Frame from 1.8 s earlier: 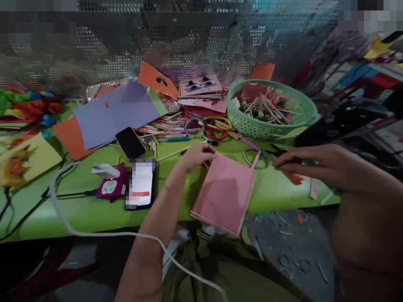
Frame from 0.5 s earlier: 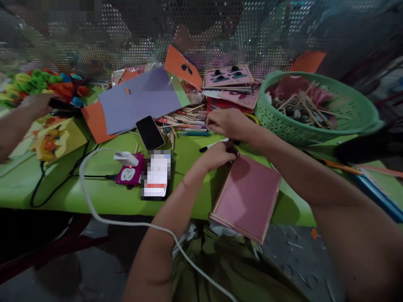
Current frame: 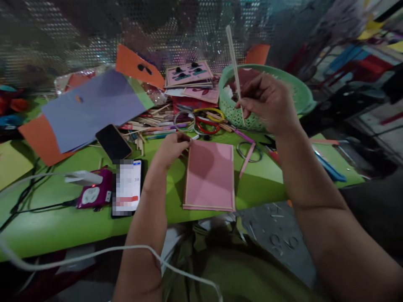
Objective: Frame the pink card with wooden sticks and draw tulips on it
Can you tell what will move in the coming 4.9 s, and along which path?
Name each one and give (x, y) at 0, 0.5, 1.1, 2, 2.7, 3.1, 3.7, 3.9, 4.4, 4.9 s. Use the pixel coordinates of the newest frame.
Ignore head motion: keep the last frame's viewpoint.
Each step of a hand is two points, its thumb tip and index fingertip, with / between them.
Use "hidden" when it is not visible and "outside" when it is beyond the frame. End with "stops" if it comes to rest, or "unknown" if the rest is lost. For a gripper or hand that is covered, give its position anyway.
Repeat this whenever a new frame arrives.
pink card framed with wooden sticks: (210, 175) (209, 171) (211, 174) (213, 177) (212, 174) (214, 175) (215, 175) (215, 174) (209, 168) (207, 166)
long thin wooden stick: (235, 74) (378, 88) (283, 142) (224, 150) (244, 122) (264, 123) (242, 137) (242, 137) (229, 133) (222, 136)
left hand: (192, 146)/(191, 144) (192, 142)/(190, 140) (197, 143)/(194, 143) (196, 145)/(195, 145) (195, 143)/(194, 143) (197, 143)/(195, 144) (197, 142)/(193, 143) (198, 142)/(193, 143) (195, 135)/(187, 139) (194, 135)/(183, 137)
right hand: (233, 103)/(245, 97) (305, 115)/(311, 111) (275, 171)/(252, 135) (227, 157)/(227, 154) (242, 136)/(242, 127) (237, 134)/(243, 132) (225, 139)/(232, 139) (224, 140)/(231, 140) (242, 129)/(246, 123) (234, 137)/(236, 138)

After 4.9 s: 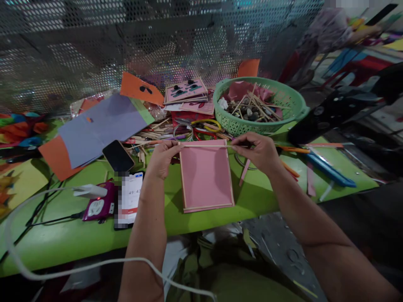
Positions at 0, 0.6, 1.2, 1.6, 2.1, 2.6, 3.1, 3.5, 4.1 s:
long thin wooden stick: (217, 146) (217, 146) (217, 146) (216, 146) (215, 149) (212, 154) (197, 152) stops
orange-handled cutters: (286, 156) (286, 156) (286, 156) (286, 156) (286, 156) (286, 156) (286, 156) (278, 159) hidden
left hand: (190, 147)/(181, 149) (190, 149)/(181, 150) (189, 147)/(180, 150) (190, 146)/(180, 150) (192, 143)/(193, 138) (210, 156)/(213, 159) (204, 150)/(206, 153) (204, 151)/(205, 154) (203, 148)/(202, 153)
right hand: (230, 147)/(232, 147) (228, 146)/(229, 148) (230, 147)/(229, 149) (232, 147)/(232, 150) (230, 149)/(230, 153) (218, 155)/(218, 158) (283, 164)/(277, 149) (281, 165)/(273, 149) unknown

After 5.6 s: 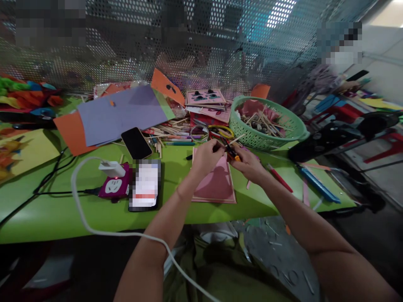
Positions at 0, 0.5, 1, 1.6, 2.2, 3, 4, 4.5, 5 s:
long thin wooden stick: (224, 147) (223, 147) (225, 146) (210, 146) (211, 145) (214, 151) (217, 142) stops
orange-handled cutters: (234, 154) (234, 151) (236, 151) (244, 151) (274, 159) (279, 165) stops
left hand: (221, 150)/(221, 153) (219, 150)/(220, 154) (223, 150)/(222, 156) (216, 143)/(217, 147) (211, 146)/(217, 140) (208, 152)/(213, 144) (201, 146)/(201, 147) (202, 144)/(201, 145) (202, 144)/(203, 144)
right hand: (229, 162)/(226, 159) (229, 161)/(227, 157) (230, 160)/(230, 156) (236, 156)/(232, 148) (260, 162)/(266, 155) (218, 151)/(217, 155) (229, 146)/(224, 147) stops

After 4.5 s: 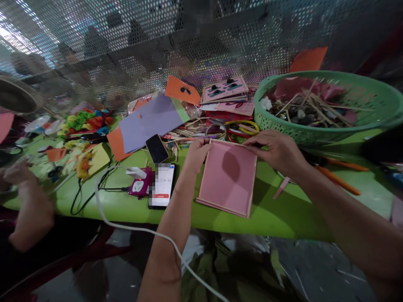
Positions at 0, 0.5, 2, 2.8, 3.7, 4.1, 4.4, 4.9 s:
left hand: (213, 146)/(213, 146) (214, 145)/(215, 145) (214, 134)/(208, 141) (211, 133)/(209, 139) (215, 136)/(212, 144) (216, 136)/(211, 145) (221, 138)/(212, 148) (217, 142)/(213, 146)
right hand: (247, 146)/(240, 148) (246, 147)/(240, 149) (247, 144)/(248, 146) (248, 139)/(252, 148) (246, 142)/(252, 147) (250, 138)/(255, 149) (245, 143)/(250, 149) (248, 140)/(250, 148)

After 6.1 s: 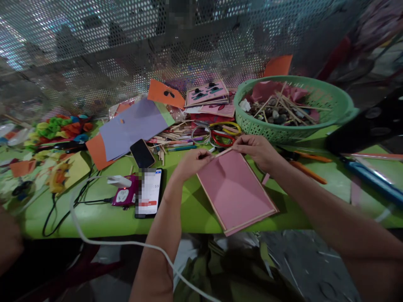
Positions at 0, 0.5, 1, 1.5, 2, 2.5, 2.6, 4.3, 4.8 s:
pink card framed with wooden sticks: (236, 190) (238, 190) (234, 196) (232, 197) (229, 191) (227, 187) (227, 187) hidden (212, 195)
long thin wooden stick: (218, 156) (214, 156) (212, 163) (211, 164) (201, 163) (197, 162) (197, 162) hidden (177, 200)
left hand: (215, 158)/(214, 163) (218, 156)/(218, 161) (224, 154)/(220, 161) (223, 154)/(221, 159) (211, 149)/(210, 153) (208, 148)/(208, 150) (208, 148)/(208, 150) unknown
right hand: (227, 147)/(235, 152) (225, 150)/(232, 153) (221, 158)/(226, 160) (221, 158)/(226, 160) (223, 153)/(228, 160) (221, 164)/(225, 163) (221, 164)/(225, 163) (224, 160)/(210, 155) (232, 153)/(222, 154)

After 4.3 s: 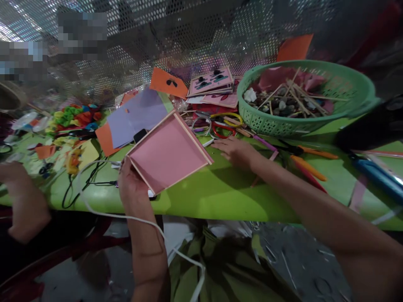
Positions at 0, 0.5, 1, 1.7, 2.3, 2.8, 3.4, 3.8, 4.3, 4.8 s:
pink card framed with wooden sticks: hidden (204, 184) (207, 208) (212, 208) (205, 206) (205, 205) (201, 204) (201, 202) (198, 204) (201, 193)
long thin wooden stick: hidden (171, 187) (175, 194) (181, 197) (177, 194) (176, 194) (173, 195) (173, 194) (171, 195) (173, 189)
narrow pink paper strip: (265, 169) (265, 169) (265, 169) (265, 169) (265, 169) (265, 169) (265, 169) (266, 149) (256, 159) (256, 159)
right hand: (222, 152)/(209, 147) (230, 145)/(221, 146) (223, 161)/(212, 162) (229, 153)/(223, 147) (230, 146)/(223, 145) (227, 149)/(220, 152) (253, 174)/(236, 169) (259, 179)/(249, 167) (226, 175)/(212, 165) (303, 271)/(288, 255)

